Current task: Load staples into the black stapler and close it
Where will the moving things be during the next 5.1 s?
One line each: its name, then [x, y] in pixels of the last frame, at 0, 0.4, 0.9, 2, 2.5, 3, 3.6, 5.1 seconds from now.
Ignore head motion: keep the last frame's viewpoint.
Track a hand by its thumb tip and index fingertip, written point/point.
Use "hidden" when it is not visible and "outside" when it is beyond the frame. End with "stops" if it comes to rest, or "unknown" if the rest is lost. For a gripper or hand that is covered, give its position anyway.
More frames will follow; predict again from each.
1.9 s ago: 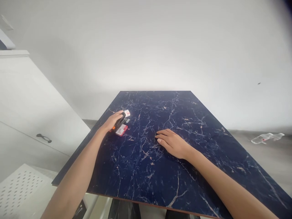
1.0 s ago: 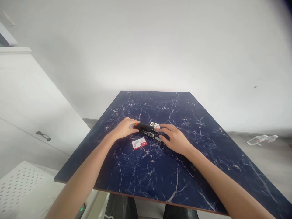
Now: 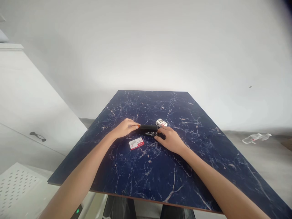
silver strip of staples: [158, 141] [159, 141] hidden [158, 136] [159, 134] [160, 133] [161, 133] [158, 132]
left hand: [138, 126]/[140, 125] [138, 126]/[141, 125] [126, 115]/[129, 117] [149, 126]/[149, 120] [152, 130]/[152, 124] stops
right hand: [156, 136]/[157, 134] [158, 135]/[158, 134] [159, 137]/[167, 140] [161, 141]/[167, 140] [163, 135]/[165, 134] [160, 135]/[162, 133] [160, 135]/[162, 133] [162, 133]/[160, 134]

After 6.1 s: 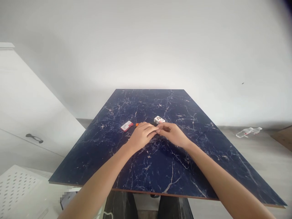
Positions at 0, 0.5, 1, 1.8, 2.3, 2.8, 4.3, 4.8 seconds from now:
left hand: [157, 132]/[160, 130] [146, 123]/[148, 120] [142, 121]/[144, 118] [143, 123]/[145, 120] [144, 123]/[146, 121] [146, 127]/[147, 121] [157, 135]/[161, 132] [156, 133]/[159, 131]
right hand: [157, 131]/[156, 131] [162, 129]/[160, 126] [161, 132]/[159, 130] [161, 131]/[160, 130] [162, 133]/[159, 135] [165, 131]/[165, 132] [160, 132]/[158, 136] [158, 133]/[157, 133]

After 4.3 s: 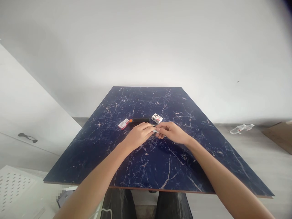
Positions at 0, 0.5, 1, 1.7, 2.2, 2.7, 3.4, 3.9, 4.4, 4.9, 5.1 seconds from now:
black stapler with orange tab: [141, 121] [141, 121] [142, 123] [142, 123] [140, 123] [142, 123] [145, 123] [159, 128] [157, 129] stops
flat red and white staple box: [134, 139] [134, 139] [134, 139] [134, 139] [134, 139] [134, 139] [134, 139] [135, 138] [150, 138] stops
flat red and white staple box: [124, 123] [124, 123] [124, 123] [124, 123] [124, 123] [124, 123] [124, 123] [124, 123] [132, 126] [138, 128] [149, 134]
silver strip of staples: [155, 130] [153, 127] [151, 125] [151, 125] hidden hidden hidden hidden hidden hidden hidden
left hand: [154, 132]/[158, 130] [153, 130]/[156, 128] [138, 124]/[140, 118] [138, 124]/[141, 118] [134, 127]/[135, 119] [136, 128]/[138, 121] [140, 131]/[142, 122] [135, 142]/[138, 134] [141, 129]/[143, 117] [142, 134]/[143, 124] [152, 141]/[153, 128]
right hand: [158, 130]/[155, 133] [155, 130]/[154, 130] [157, 126]/[155, 125] [156, 126]/[154, 127] [162, 129]/[159, 126] [157, 130]/[159, 126] [158, 130]/[162, 128] [161, 125]/[161, 124] [163, 121]/[161, 118] [161, 126]/[158, 120] [162, 123]/[159, 118]

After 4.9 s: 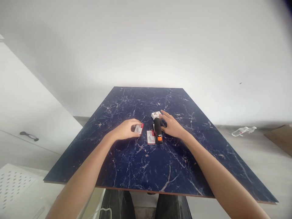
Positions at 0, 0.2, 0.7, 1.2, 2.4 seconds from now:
black stapler with orange tab: [158, 130] [158, 130] [158, 130] [158, 130] [170, 127]
flat red and white staple box: [151, 137] [151, 137] [151, 137] [151, 137] [165, 139]
flat red and white staple box: [139, 129] [150, 135] [151, 136] [151, 136] [164, 135]
white staple box with black and red print: [156, 115] [157, 116] [160, 117] [145, 117] [163, 125]
left hand: [143, 135]/[144, 125] [153, 143]/[153, 130] [153, 146]/[152, 125] [148, 147]/[143, 120] [162, 140]/[161, 121]
right hand: [162, 127]/[159, 121] [163, 124]/[160, 119] [160, 121]/[157, 117] [145, 120]/[143, 110] [170, 131]/[171, 128]

